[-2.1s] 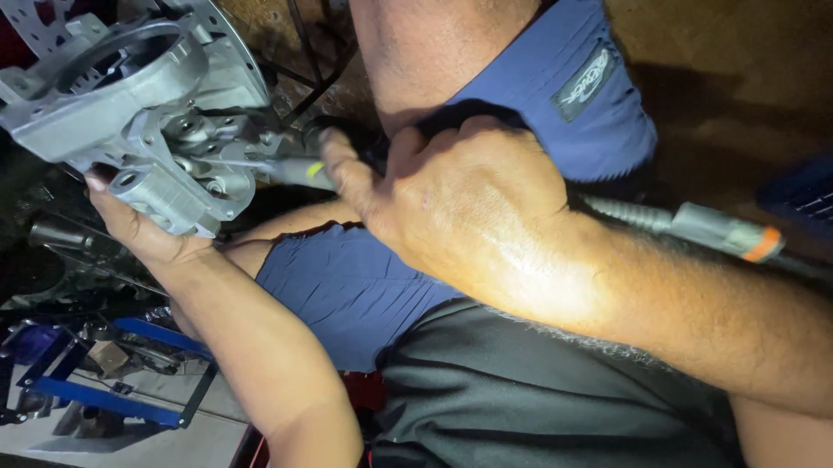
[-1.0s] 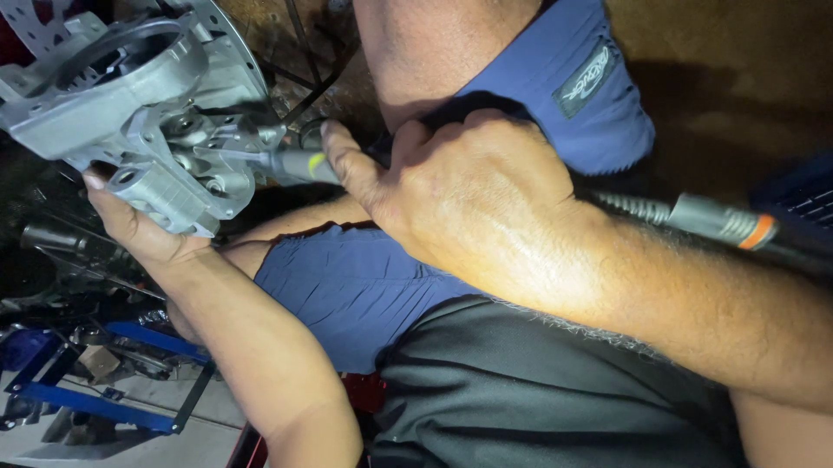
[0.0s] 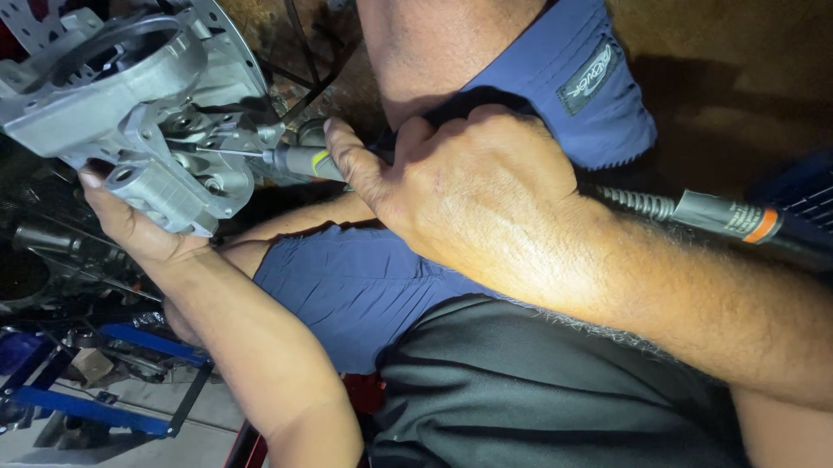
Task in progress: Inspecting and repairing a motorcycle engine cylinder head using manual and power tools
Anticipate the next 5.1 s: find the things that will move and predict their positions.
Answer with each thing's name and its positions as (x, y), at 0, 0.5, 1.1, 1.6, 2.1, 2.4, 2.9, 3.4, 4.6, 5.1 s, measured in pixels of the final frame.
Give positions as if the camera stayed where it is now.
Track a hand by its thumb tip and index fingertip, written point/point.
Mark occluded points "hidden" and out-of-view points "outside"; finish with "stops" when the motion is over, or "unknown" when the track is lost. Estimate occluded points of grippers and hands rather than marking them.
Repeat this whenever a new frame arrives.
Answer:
aluminium cylinder head: (141, 121) (143, 121) (143, 120) (141, 121) (168, 144) (170, 145) (148, 159) (110, 175) (107, 166) (89, 159)
grey flex-shaft rotary tool handpiece: (325, 162) (324, 162) (327, 160) (330, 163) (352, 159) (329, 147) (270, 179) (267, 187) (271, 168) (330, 149)
left hand: (84, 179)/(96, 108) (84, 181)/(94, 108) (92, 183)/(87, 113) (110, 180)/(84, 123) (120, 166)/(111, 147) (136, 149)/(112, 133) (128, 160)/(105, 146) (125, 196)/(104, 172) (113, 186)/(101, 151) (109, 201)/(114, 131)
right hand: (405, 182)/(333, 133) (406, 185)/(335, 135) (406, 184)/(335, 136) (408, 190)/(334, 126) (370, 202)/(351, 113) (333, 183)/(340, 116) (265, 191)/(256, 149) (266, 195)/(243, 151) (271, 175)/(243, 130) (331, 157)/(315, 105)

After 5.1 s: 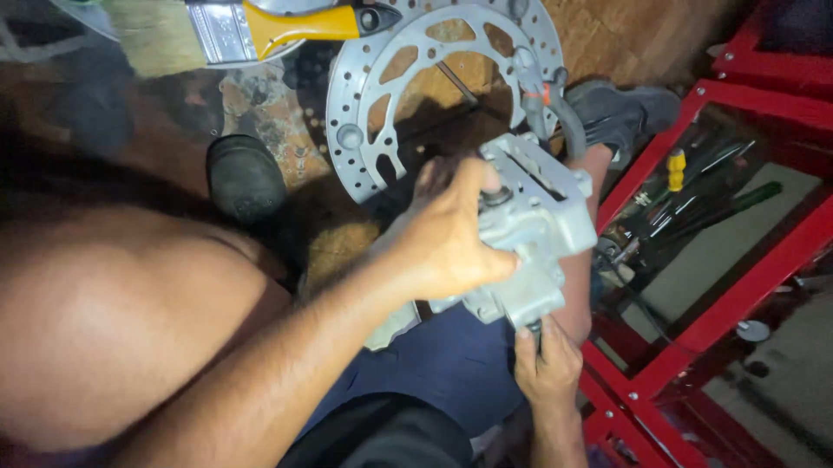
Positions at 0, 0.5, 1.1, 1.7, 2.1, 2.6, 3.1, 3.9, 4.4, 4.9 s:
aluminium cylinder head: (523, 227) (517, 201) (517, 200) (519, 200) (517, 199) (520, 200) (520, 202) (514, 201) (520, 228) (507, 245)
left hand: (512, 264)/(491, 191) (508, 260)/(491, 184) (510, 252)/(493, 198) (505, 253)/(495, 199) (505, 250)/(495, 199) (505, 253)/(497, 198) (507, 254)/(497, 196) (504, 247)/(491, 190) (500, 253)/(492, 196) (493, 250)/(488, 201)
right hand: (525, 332)/(541, 313) (521, 336)/(536, 333) (528, 332)/(538, 319) (529, 330)/(540, 318) (531, 330)/(541, 321) (532, 331)/(543, 319) (530, 329)/(542, 319) (528, 328)/(542, 314) (526, 324)/(536, 298) (518, 327)/(534, 298)

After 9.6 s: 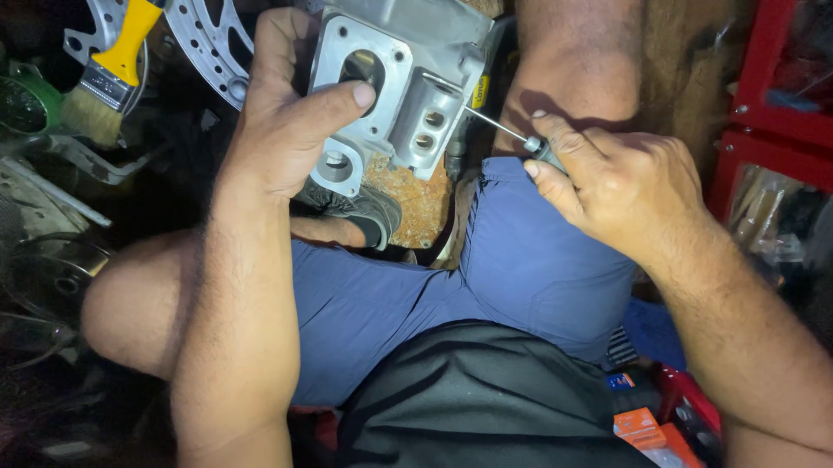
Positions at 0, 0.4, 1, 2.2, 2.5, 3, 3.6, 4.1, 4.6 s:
aluminium cylinder head: (391, 75) (390, 77) (387, 77) (383, 75) (365, 61) (386, 30) (378, 21) (381, 19) (390, 14)
grey flex-shaft rotary tool handpiece: (547, 153) (548, 154) (545, 155) (550, 154) (548, 149) (586, 152) (585, 155) (585, 153) (590, 148)
left hand: (364, 95)/(323, 36) (365, 94)/(326, 37) (363, 94)/(324, 33) (363, 95)/(323, 38) (349, 91)/(315, 27) (349, 93)/(322, 33) (334, 90)/(297, 39) (339, 86)/(299, 35) (349, 80)/(325, 23)
right hand: (531, 162)/(545, 114) (530, 165)/(544, 116) (530, 165)/(542, 114) (534, 159)/(545, 112) (533, 147)/(533, 101) (561, 154)/(590, 129) (553, 149)/(583, 132) (558, 147)/(578, 117) (564, 145)/(594, 134)

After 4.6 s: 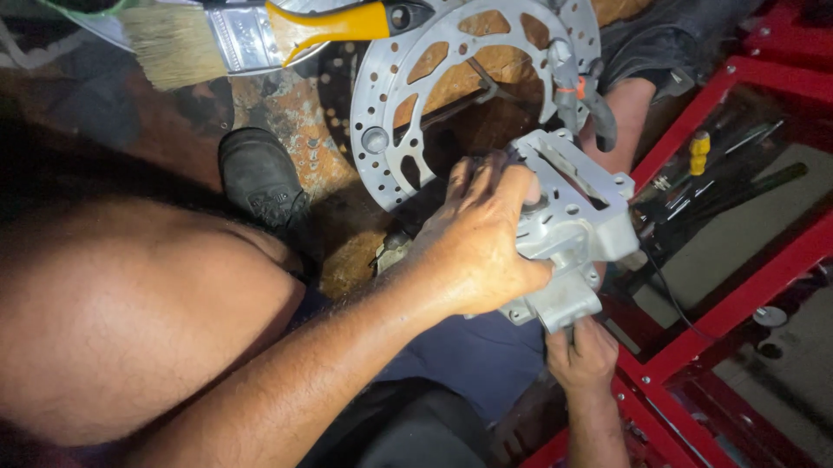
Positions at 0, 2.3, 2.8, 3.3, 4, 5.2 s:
aluminium cylinder head: (562, 224) hidden hidden (570, 311) stops
grey flex-shaft rotary tool handpiece: (570, 334) hidden (580, 376) (608, 392) (621, 398) (574, 361)
dark grey rotary tool motor unit: hidden hidden hidden outside (498, 437) outside
right hand: (558, 324)/(570, 323) outside unknown

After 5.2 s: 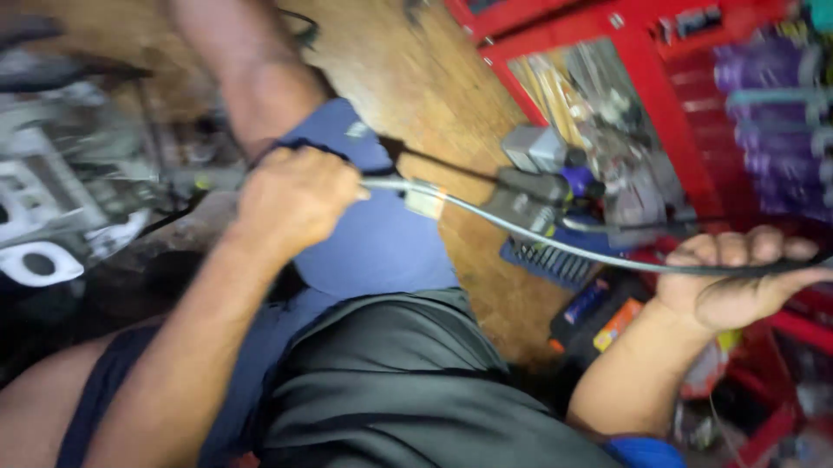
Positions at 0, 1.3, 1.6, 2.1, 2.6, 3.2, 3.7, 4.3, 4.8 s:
aluminium cylinder head: (59, 182) outside outside outside (15, 189) (27, 188) (13, 189) (5, 194) outside
grey flex-shaft rotary tool handpiece: (228, 179) (141, 179) (166, 180) (193, 201) (204, 204) (207, 204) (207, 202) stops
left hand: (368, 197)/(339, 192) outside (44, 224)/outside (84, 234)/outside (123, 238)/outside (122, 255)/outside (100, 261)/outside (79, 270)/outside (73, 269)/outside
right hand: (815, 282)/(795, 249) (139, 202)/(130, 166) (178, 206)/(163, 168) (197, 216)/(175, 178) (207, 221)/(189, 179) (213, 222)/(194, 180) (212, 220)/(194, 177) stops

